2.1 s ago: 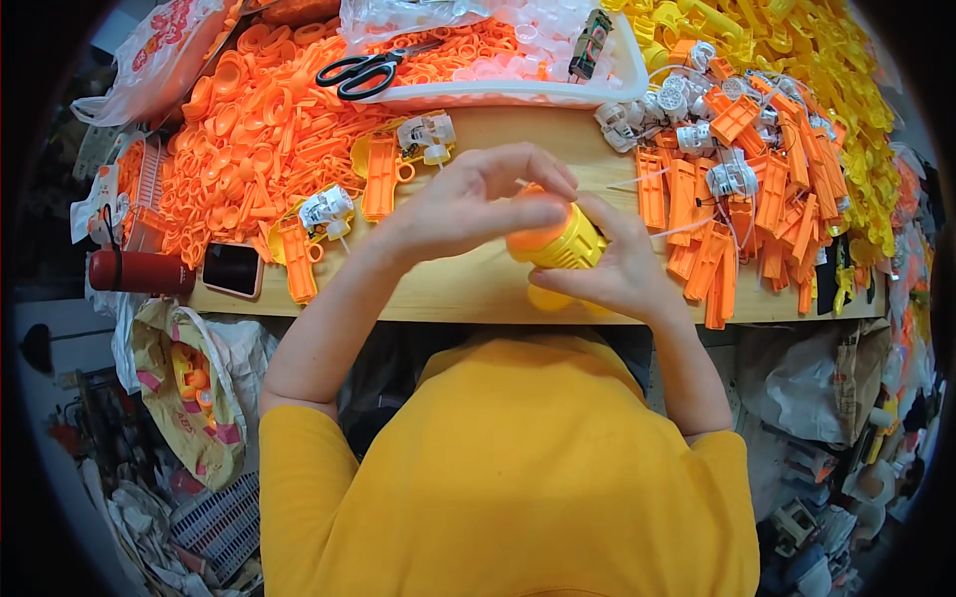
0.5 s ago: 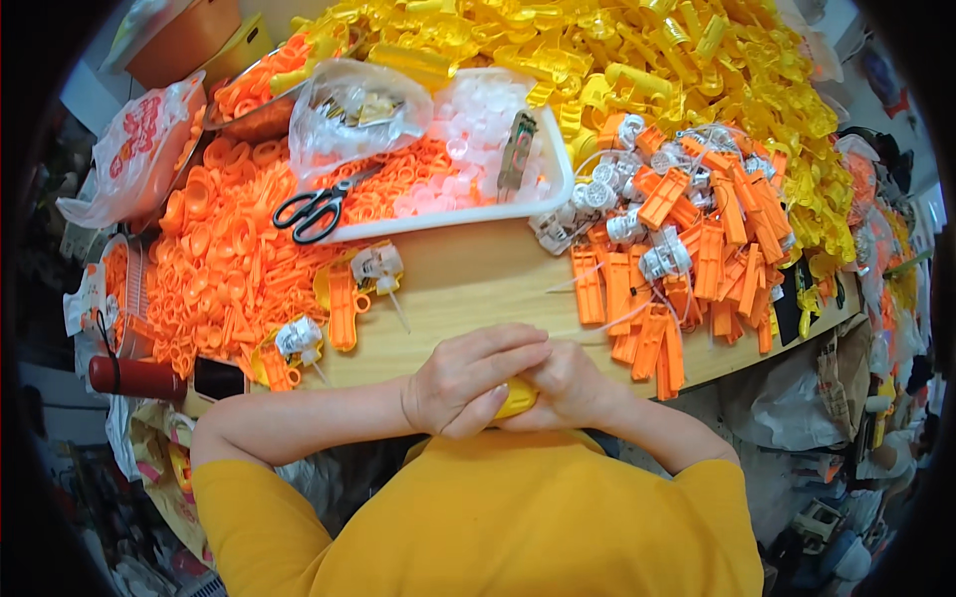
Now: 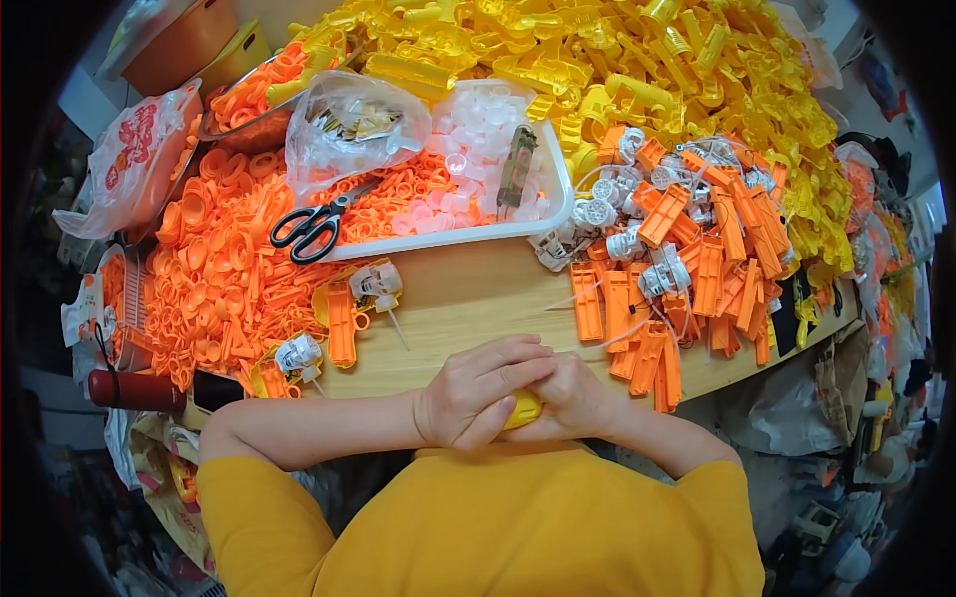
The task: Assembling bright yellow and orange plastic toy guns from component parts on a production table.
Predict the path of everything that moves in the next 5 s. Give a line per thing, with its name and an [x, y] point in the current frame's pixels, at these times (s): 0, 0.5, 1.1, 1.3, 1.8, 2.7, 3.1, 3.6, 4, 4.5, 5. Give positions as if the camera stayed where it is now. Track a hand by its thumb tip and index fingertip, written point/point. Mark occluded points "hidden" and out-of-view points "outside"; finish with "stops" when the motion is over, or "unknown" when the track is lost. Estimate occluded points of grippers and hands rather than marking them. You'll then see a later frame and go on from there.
yellow toy gun body: [521, 407] [519, 355] [531, 356] [520, 352] [499, 351] [501, 378] [495, 383] [505, 369] [509, 365] [499, 369] [489, 375]
left hand: [505, 401]/[544, 360] [505, 255]/[546, 275] [493, 406]/[492, 344] [482, 393]/[491, 359] [448, 357]/[450, 322] [398, 305]/[442, 341] [399, 320]/[437, 350] [413, 306]/[438, 323] [201, 242]/[194, 232] [207, 255]/[206, 250] [218, 235]/[232, 223]
right hand: [503, 424]/[508, 386] [496, 361]/[500, 309] [541, 300]/[512, 301] [548, 289]/[501, 301] [510, 371]/[533, 292] [470, 400]/[498, 347] [471, 403]/[495, 350] [480, 392]/[503, 340] [483, 386]/[507, 339] [473, 391]/[500, 344] [463, 401]/[489, 349]

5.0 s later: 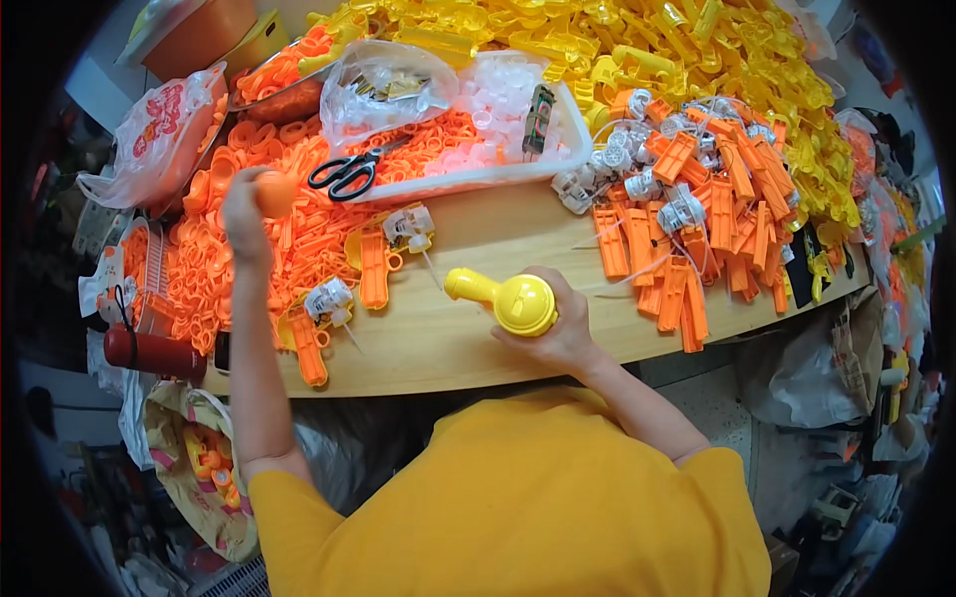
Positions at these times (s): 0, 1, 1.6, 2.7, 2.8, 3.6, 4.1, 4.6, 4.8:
yellow toy gun body: [520, 303] [511, 327] [492, 353] [524, 296] [521, 296] [506, 299] [637, 251] [789, 262] [853, 236]
orange dome cap: [275, 193] hidden hidden [540, 292] [537, 292] [518, 302] [673, 222] [833, 266] [799, 256]
small orange ring cap: hidden hidden hidden hidden hidden hidden [238, 225] [309, 222] [336, 220]
left hand: [248, 184]/[262, 175] [547, 268]/[525, 276] [519, 308]/[504, 308] [293, 222]/[288, 217] [248, 232]/[242, 229] [224, 240]/[222, 241] [228, 221]/[229, 208] [307, 213]/[306, 198] [338, 213]/[340, 193]
right hand: [494, 333]/[519, 276] [489, 337]/[500, 293] [471, 351]/[479, 324] [507, 320]/[533, 271] [506, 320]/[531, 272] [494, 325]/[525, 275] [645, 232]/[656, 210] [824, 241]/[812, 232] [888, 234]/[879, 223]

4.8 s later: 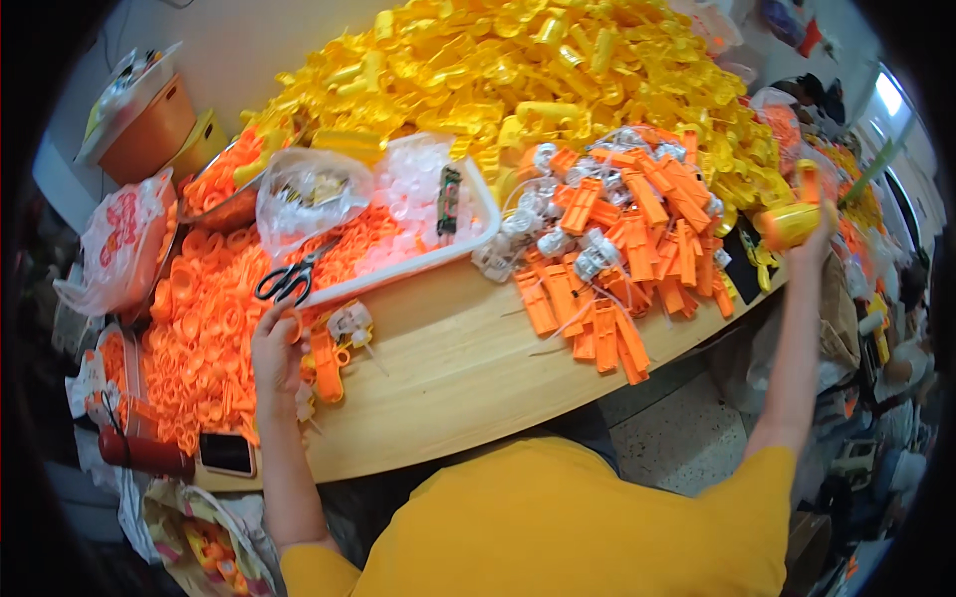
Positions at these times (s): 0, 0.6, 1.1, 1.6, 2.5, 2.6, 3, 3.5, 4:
yellow toy gun body: [793, 222] [540, 345] [488, 389] [477, 403] [481, 388] [477, 383] [482, 378] [473, 376] [540, 321]
orange dome cap: [731, 267] [549, 286] [485, 337] [468, 354] [452, 344] [442, 339] [442, 340] [437, 343] [513, 273]
small orange ring cap: [291, 319] [394, 329] [411, 346] [407, 380] [403, 396] [397, 395] [406, 401] [410, 395] [465, 315]
left hand: [292, 313]/[291, 295] [393, 328]/[396, 309] [412, 342]/[419, 325] [383, 331]/[412, 351] [402, 347]/[429, 373] [398, 348]/[419, 368] [410, 357]/[423, 366] [348, 347]/[347, 342] [263, 329]/[261, 327]
right hand: [829, 207]/[818, 199] [546, 306]/[529, 301] [472, 356]/[469, 345] [460, 376]/[456, 361] [493, 308]/[454, 351] [504, 307]/[454, 347] [496, 339]/[454, 372] [485, 341]/[449, 368] [574, 294]/[527, 294]

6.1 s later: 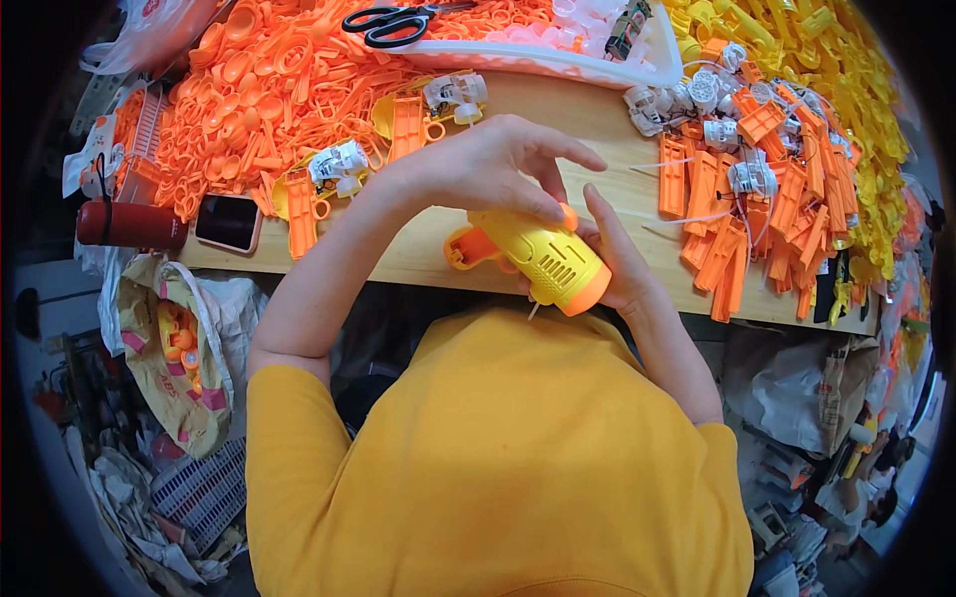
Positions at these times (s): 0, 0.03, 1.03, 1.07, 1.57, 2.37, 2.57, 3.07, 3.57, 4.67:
yellow toy gun body: [544, 257] [544, 257] [594, 201] [600, 200] [609, 192] [595, 214] [594, 214] [613, 225] [623, 237] [619, 214]
orange dome cap: hidden hidden [582, 128] [592, 127] [609, 124] [603, 152] [600, 152] [626, 166] [641, 185] [642, 163]
small orange ring cap: [456, 251] [456, 251] [502, 155] [504, 151] [523, 127] [525, 150] [526, 152] [544, 166] [562, 170] [567, 143]
narrow orange trim strip: [568, 218] [568, 218] [626, 183] [634, 184] [644, 182] [630, 190] [628, 190] hidden hidden hidden
left hand: [564, 215]/[597, 169] [564, 216]/[597, 172] [535, 104]/[544, 85] [523, 99]/[532, 81] [526, 126]/[531, 115] [529, 148]/[538, 136] [528, 150]/[536, 138] [513, 184]/[510, 156] [502, 226]/[507, 216] [500, 212]/[505, 204]
right hand: [591, 181]/[515, 219] [588, 182]/[514, 220] [640, 183]/[564, 174] [649, 184]/[576, 168] [657, 184]/[595, 160] [620, 206]/[575, 192] [619, 203]/[574, 191] [638, 226]/[591, 200] [644, 243]/[606, 208] [638, 205]/[601, 189]

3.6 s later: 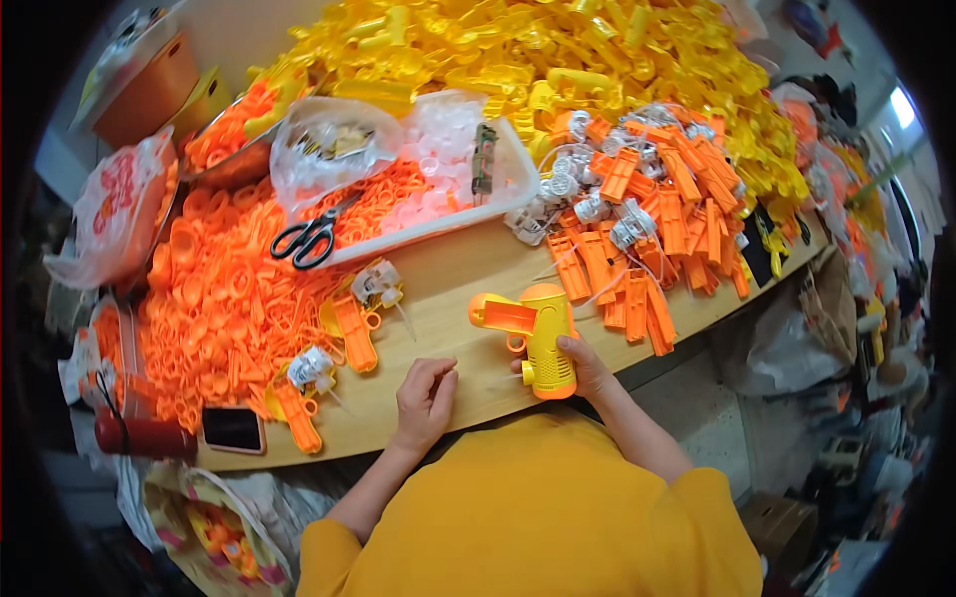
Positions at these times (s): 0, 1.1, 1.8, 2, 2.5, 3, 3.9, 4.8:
yellow toy gun body: [547, 339] [537, 322] [541, 321] [543, 321] [544, 320] [544, 321] [549, 321] [551, 319]
orange dome cap: [542, 291] [536, 273] [541, 273] stops
small orange ring cap: [478, 310] [473, 287] [478, 283] [480, 282] [483, 279] [483, 282] [493, 277] [496, 274]
left hand: [451, 373]/[452, 365] [445, 363]/[446, 355] [447, 361]/[449, 354] [449, 362]/[450, 357] [452, 362]/[454, 356] [453, 364]/[454, 358] [461, 365]/[460, 358] [318, 290]/[306, 276]
right hand: [562, 337]/[526, 321] [546, 309]/[516, 308] unknown

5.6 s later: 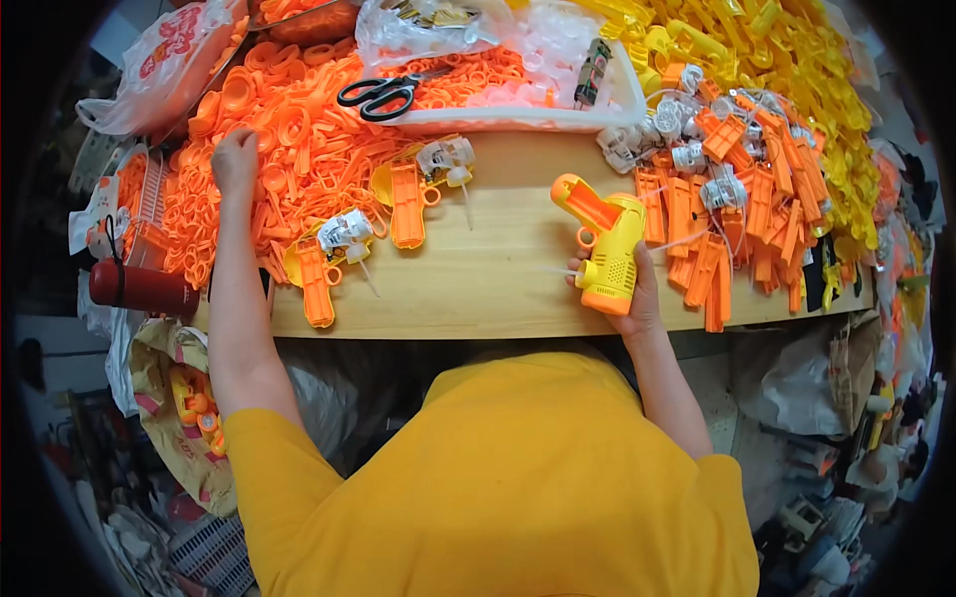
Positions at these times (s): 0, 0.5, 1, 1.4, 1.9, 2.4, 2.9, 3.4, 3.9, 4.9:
small round orange part: hidden [419, 177] [343, 126] hidden hidden hidden hidden hidden hidden hidden
left hand: [251, 131]/[246, 132] [410, 171]/[418, 158] [338, 130]/[340, 119] [299, 64]/[292, 67] [223, 156]/[219, 154] [187, 181]/[184, 178] [216, 206]/[209, 210] [218, 181]/[213, 190] [228, 151]/[211, 170] [330, 121]/[321, 113]

